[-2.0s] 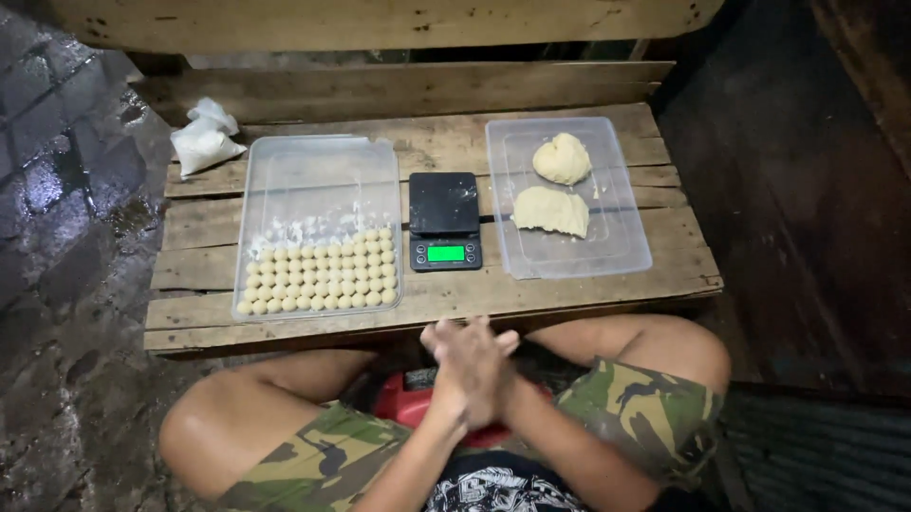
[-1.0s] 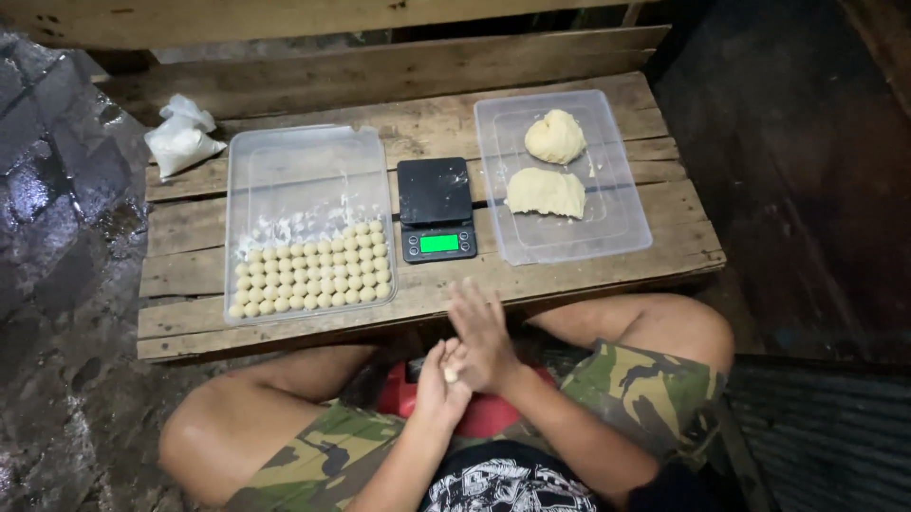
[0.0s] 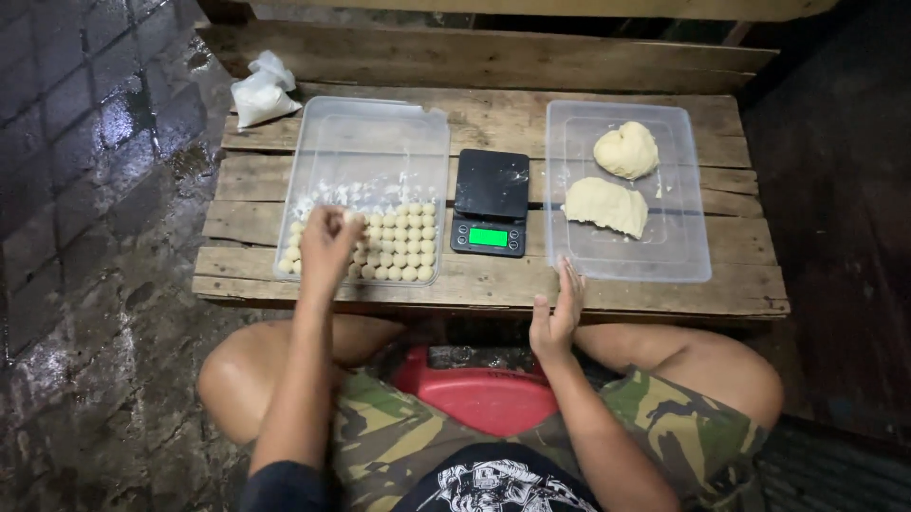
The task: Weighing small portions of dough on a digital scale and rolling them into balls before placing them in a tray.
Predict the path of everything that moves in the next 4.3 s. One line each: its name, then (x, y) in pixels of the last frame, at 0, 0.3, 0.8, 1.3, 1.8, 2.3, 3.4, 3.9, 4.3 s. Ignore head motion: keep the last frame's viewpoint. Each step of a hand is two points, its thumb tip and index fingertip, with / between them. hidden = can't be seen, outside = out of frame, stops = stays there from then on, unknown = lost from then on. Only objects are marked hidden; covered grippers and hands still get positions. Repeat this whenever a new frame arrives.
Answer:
small dough ball: (352, 218) (372, 205) (378, 207) (383, 210) stops
left hand: (373, 222)/(359, 219) (379, 211)/(375, 197) (387, 220)/(393, 202) (462, 231)/(451, 200) (462, 279)/(453, 240) (469, 279)/(459, 235) (519, 306)/(514, 304) (573, 277)/(562, 282) (575, 277)/(560, 280)
right hand: (539, 296)/(561, 264) (541, 289)/(565, 263) (540, 287)/(565, 263) (541, 285)/(566, 262) (564, 277)/(585, 259) (507, 280)/(534, 243) (569, 243)/(570, 225) (567, 218)/(567, 213) (569, 236)/(573, 235)

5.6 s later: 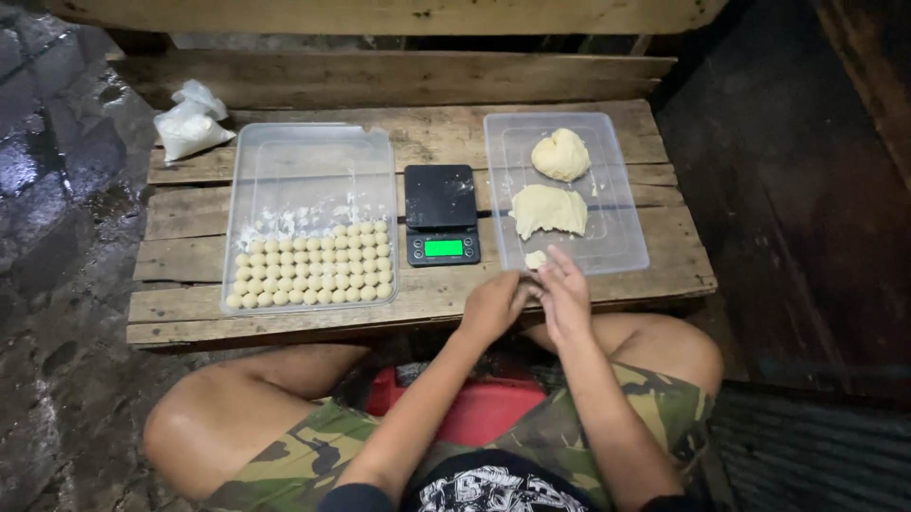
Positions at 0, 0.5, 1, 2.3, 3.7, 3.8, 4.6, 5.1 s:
small chunk of dough: (535, 259) (448, 202) (440, 211) stops
left hand: (527, 295)/(520, 287) (493, 381)/(492, 367) (485, 388)/(483, 373) (474, 390)/(469, 367) stops
right hand: (539, 269)/(548, 248) (456, 204)/(455, 183) (489, 206)/(491, 195) (515, 227)/(512, 224) (531, 214)/(537, 219) (534, 212)/(539, 219) (540, 204)/(546, 204) (445, 244)/(442, 209)

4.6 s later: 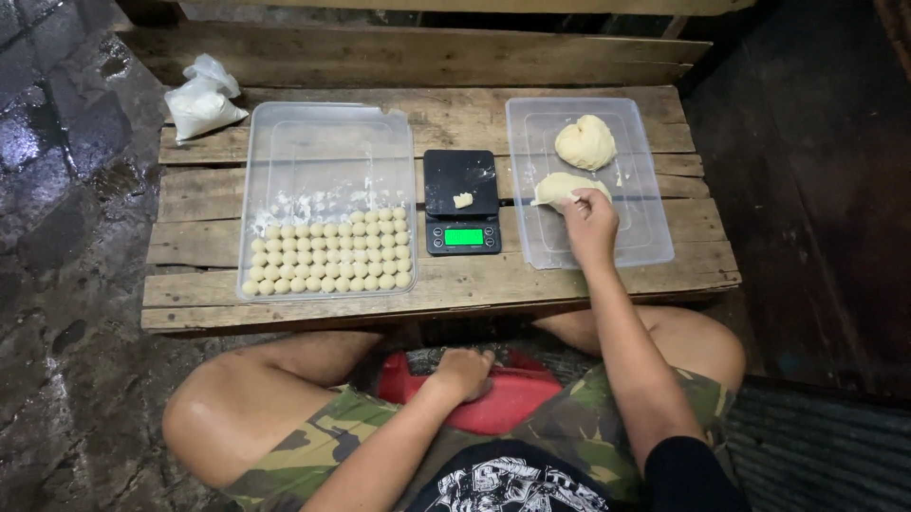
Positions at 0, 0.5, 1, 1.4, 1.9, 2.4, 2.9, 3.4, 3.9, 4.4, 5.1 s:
tiny pinch of dough: hidden hidden hidden hidden hidden hidden hidden hidden (552, 200) (521, 187) hidden
left hand: (490, 381)/(486, 358) (490, 380)/(486, 359) (488, 381)/(487, 360) (488, 383)/(487, 362) (504, 357)/(519, 349) (502, 362)/(513, 358) (499, 365)/(507, 360) (496, 367)/(505, 362) (498, 368)/(507, 362) (496, 371)/(507, 360) (494, 375)/(504, 362)
right hand: (567, 195)/(573, 194) (469, 235)/(466, 199) (463, 190)/(473, 169) (562, 231)/(569, 219) (581, 234)/(592, 221) (562, 237)/(573, 221) (550, 210)/(550, 210) (547, 207)/(552, 208) (563, 193)/(561, 194) (533, 189)/(526, 190) (456, 200)/(469, 190)

